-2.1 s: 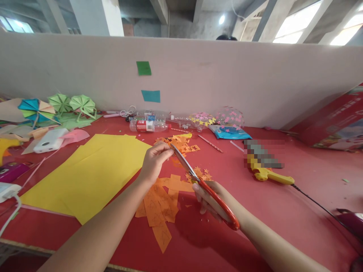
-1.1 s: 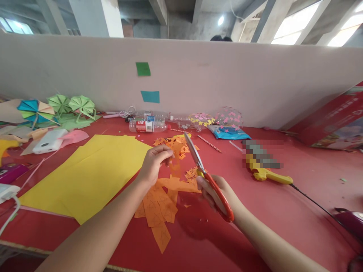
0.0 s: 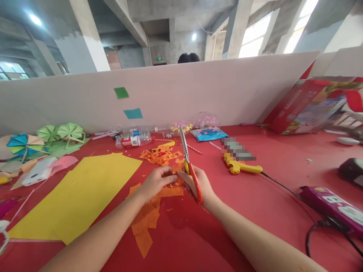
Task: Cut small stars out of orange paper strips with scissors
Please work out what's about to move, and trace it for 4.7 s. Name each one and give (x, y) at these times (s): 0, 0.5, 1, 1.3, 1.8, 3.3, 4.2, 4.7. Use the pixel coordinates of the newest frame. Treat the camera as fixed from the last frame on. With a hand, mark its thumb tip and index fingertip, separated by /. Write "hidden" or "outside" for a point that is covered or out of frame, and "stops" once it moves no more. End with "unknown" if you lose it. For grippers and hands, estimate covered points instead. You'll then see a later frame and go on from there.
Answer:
red-handled scissors: (189, 165) (196, 161) (193, 163) (192, 163) (191, 164) (189, 167) (175, 181) (173, 184)
long orange paper strip: (168, 192) (168, 192) (163, 198) (159, 185) (169, 180) (156, 185) (125, 178) (119, 181)
bunch of orange paper strips: (145, 218) (145, 218) (145, 218) (134, 220) (136, 224) (134, 227) stops
left hand: (178, 174)/(175, 180) (161, 171)/(159, 166) (154, 197)/(156, 192) (151, 190)/(148, 187) (168, 183)/(169, 183) (174, 184)/(177, 183) (149, 162)/(153, 175) (143, 159)/(147, 171)
right hand: (178, 173)/(185, 178) (185, 166)/(191, 174) (184, 168)/(189, 175) (182, 169)/(188, 175) (183, 175)/(187, 178) (177, 176)/(184, 192) (165, 191)/(183, 195) (162, 195)/(183, 197)

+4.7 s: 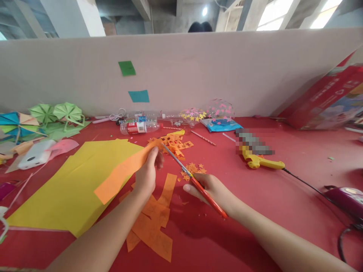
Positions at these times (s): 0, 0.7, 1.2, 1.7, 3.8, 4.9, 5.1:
red-handled scissors: (191, 177) (191, 179) (192, 178) (192, 178) (188, 184) (191, 180) (191, 180)
long orange paper strip: (126, 169) (130, 168) (128, 168) (127, 168) (151, 181) (164, 181) (163, 181)
left hand: (156, 148)/(160, 160) (159, 149)/(162, 163) (158, 150)/(161, 162) (158, 149)/(161, 162) (171, 166)/(173, 162) (163, 147)/(155, 162) (162, 148)/(153, 162)
right hand: (180, 189)/(203, 191) (180, 185)/(196, 195) (181, 186)/(198, 195) (179, 186)/(197, 195) (179, 185)/(188, 202) (182, 184)/(193, 200) (181, 183)/(195, 200)

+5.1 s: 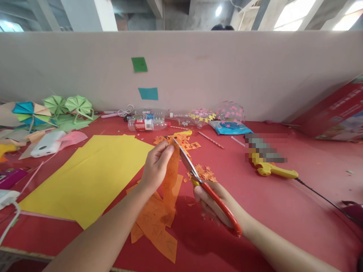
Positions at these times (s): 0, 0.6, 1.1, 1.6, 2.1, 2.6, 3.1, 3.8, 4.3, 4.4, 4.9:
red-handled scissors: (200, 181) (202, 180) (203, 179) (203, 179) (203, 179) (207, 172) (202, 180) stops
long orange paper strip: (171, 180) (167, 172) (165, 157) (168, 166) (164, 161) (175, 155) (156, 138) (145, 146) (147, 144) (147, 144) (158, 135)
left hand: (172, 146)/(162, 160) (171, 146)/(165, 158) (171, 143)/(173, 150) (173, 146)/(174, 157) (171, 145)/(171, 154) (192, 160)/(188, 175) (167, 140)/(166, 156) (171, 146)/(170, 160) (170, 147)/(171, 159) (170, 147)/(171, 159) (165, 144)/(165, 151)
right hand: (191, 184)/(203, 202) (190, 186)/(204, 203) (192, 182)/(209, 198) (191, 184)/(208, 199) (191, 185)/(209, 198) (197, 173)/(209, 193) (188, 188)/(207, 197) (191, 184)/(201, 200) (191, 183)/(204, 200) (191, 183)/(205, 200) (189, 188)/(209, 201)

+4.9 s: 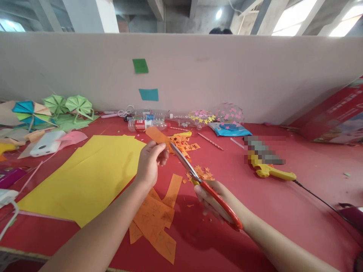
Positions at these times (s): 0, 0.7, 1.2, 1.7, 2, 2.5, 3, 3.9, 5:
long orange paper strip: (158, 136) (158, 135) (154, 136) (145, 153) (144, 155) (145, 153) (153, 135) (167, 132) (168, 134)
left hand: (165, 145)/(164, 151) (163, 144)/(160, 153) (164, 145)/(163, 154) (173, 150)/(174, 162) (175, 151)/(176, 163) (174, 151)/(176, 163) (168, 147)/(169, 156) (166, 143)/(165, 154) (166, 143)/(164, 154)
right hand: (189, 189)/(208, 202) (188, 191)/(207, 201) (189, 189)/(207, 201) (191, 186)/(201, 202) (191, 186)/(199, 203) (188, 185)/(200, 201) (188, 186)/(204, 200) (189, 190)/(201, 204) (187, 191)/(203, 204)

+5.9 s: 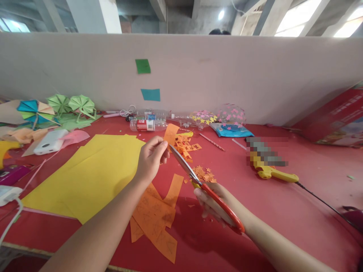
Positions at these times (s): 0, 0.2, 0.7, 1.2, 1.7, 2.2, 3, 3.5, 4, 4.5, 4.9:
long orange paper strip: (171, 134) (171, 134) (169, 137) (167, 135) (168, 138) (170, 139) (173, 132) (175, 139) (178, 139) (183, 139) (195, 150)
left hand: (167, 142)/(165, 153) (166, 142)/(165, 154) (168, 145)/(162, 156) (172, 147)/(169, 156) (172, 147)/(170, 157) (169, 147)/(165, 156) (170, 146)/(171, 154) (169, 147)/(168, 156) (172, 147)/(172, 156) (169, 145)/(170, 156) (168, 146)/(168, 156)
right hand: (188, 192)/(202, 204) (188, 191)/(202, 203) (191, 188)/(202, 205) (191, 187)/(199, 205) (189, 185)/(203, 204) (189, 188)/(205, 204) (188, 188)/(204, 203) (191, 185)/(203, 203) (190, 186)/(206, 202) (188, 190)/(207, 201) (189, 191)/(205, 204)

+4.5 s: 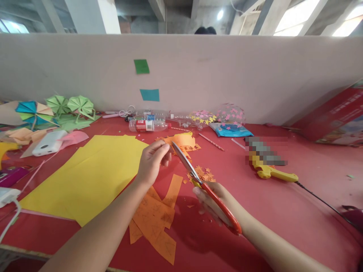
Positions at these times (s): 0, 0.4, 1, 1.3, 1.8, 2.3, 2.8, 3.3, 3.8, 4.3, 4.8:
long orange paper strip: (181, 140) (194, 151) (191, 150) (189, 150) (191, 152) (184, 150) (178, 140) (175, 141) (176, 140) (177, 140) (182, 136)

